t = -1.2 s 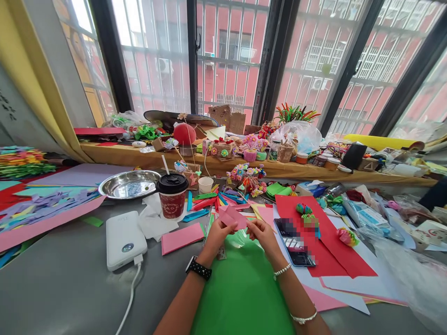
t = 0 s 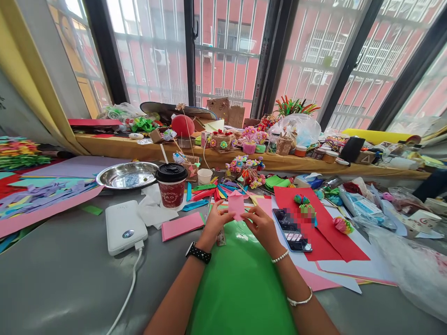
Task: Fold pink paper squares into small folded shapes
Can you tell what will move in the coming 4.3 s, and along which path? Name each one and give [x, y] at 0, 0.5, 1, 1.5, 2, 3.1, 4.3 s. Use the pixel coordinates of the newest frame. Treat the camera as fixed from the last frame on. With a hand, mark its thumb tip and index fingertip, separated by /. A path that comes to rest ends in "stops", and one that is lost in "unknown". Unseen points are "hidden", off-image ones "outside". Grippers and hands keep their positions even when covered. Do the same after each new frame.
left hand: [237, 212]/[226, 200] [238, 213]/[230, 199] [239, 214]/[231, 199] [241, 216]/[234, 201] [242, 216]/[234, 203] [244, 222]/[239, 210] [241, 217]/[235, 206]
right hand: [245, 219]/[239, 216] [242, 221]/[238, 220] [242, 221]/[240, 221] [245, 216]/[244, 217] [247, 214]/[246, 214] [244, 216]/[245, 222] [239, 222]/[240, 226]

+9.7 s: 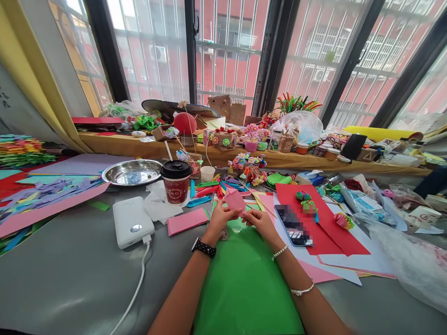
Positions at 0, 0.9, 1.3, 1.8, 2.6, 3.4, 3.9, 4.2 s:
small pink paper square: [235, 201] [233, 202] [232, 202] [231, 200] [239, 208] [244, 215] [243, 211] [244, 210]
right hand: [244, 214]/[242, 219] [244, 213]/[245, 218] [244, 213]/[244, 218] [244, 216]/[240, 214] [256, 203]/[251, 211] [250, 209]/[248, 211] [251, 211]/[248, 210] [253, 210]/[250, 205]

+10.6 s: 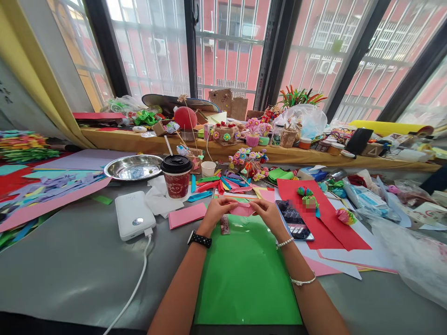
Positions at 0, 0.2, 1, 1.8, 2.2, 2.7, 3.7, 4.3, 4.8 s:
left hand: [239, 204]/[238, 203] [240, 205]/[238, 203] [240, 205]/[239, 203] [243, 208]/[236, 196] [244, 208]/[235, 195] [242, 205]/[234, 194] [243, 207]/[235, 195] [242, 204]/[236, 197] [243, 207]/[239, 200]
right hand: [251, 203]/[248, 204] [251, 203]/[249, 206] [251, 204]/[247, 208] [248, 206]/[245, 212] [245, 210]/[243, 213] [245, 209]/[243, 212] [244, 211]/[243, 216] [244, 209]/[243, 214] [243, 210]/[247, 216]

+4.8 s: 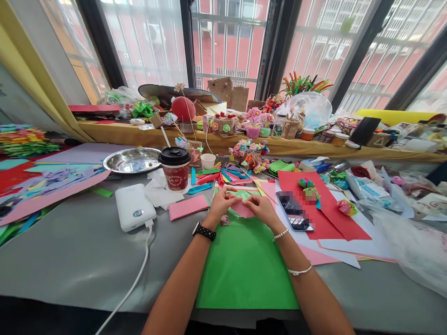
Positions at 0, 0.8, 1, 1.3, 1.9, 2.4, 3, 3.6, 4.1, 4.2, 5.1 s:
small pink paper square: [242, 207] [246, 194] [247, 193] [247, 193] [244, 193] [245, 196] [245, 197] [242, 199] stops
left hand: [242, 199]/[238, 192] [248, 207]/[245, 194] [246, 203]/[243, 193] [246, 201]/[242, 191] [240, 197]/[235, 188] stops
right hand: [243, 202]/[246, 208] [251, 194]/[249, 198] [250, 194]/[250, 198] [250, 194]/[252, 198] [251, 195]/[250, 199] [254, 194]/[252, 193] [254, 195]/[251, 194] [248, 198]/[246, 197] stops

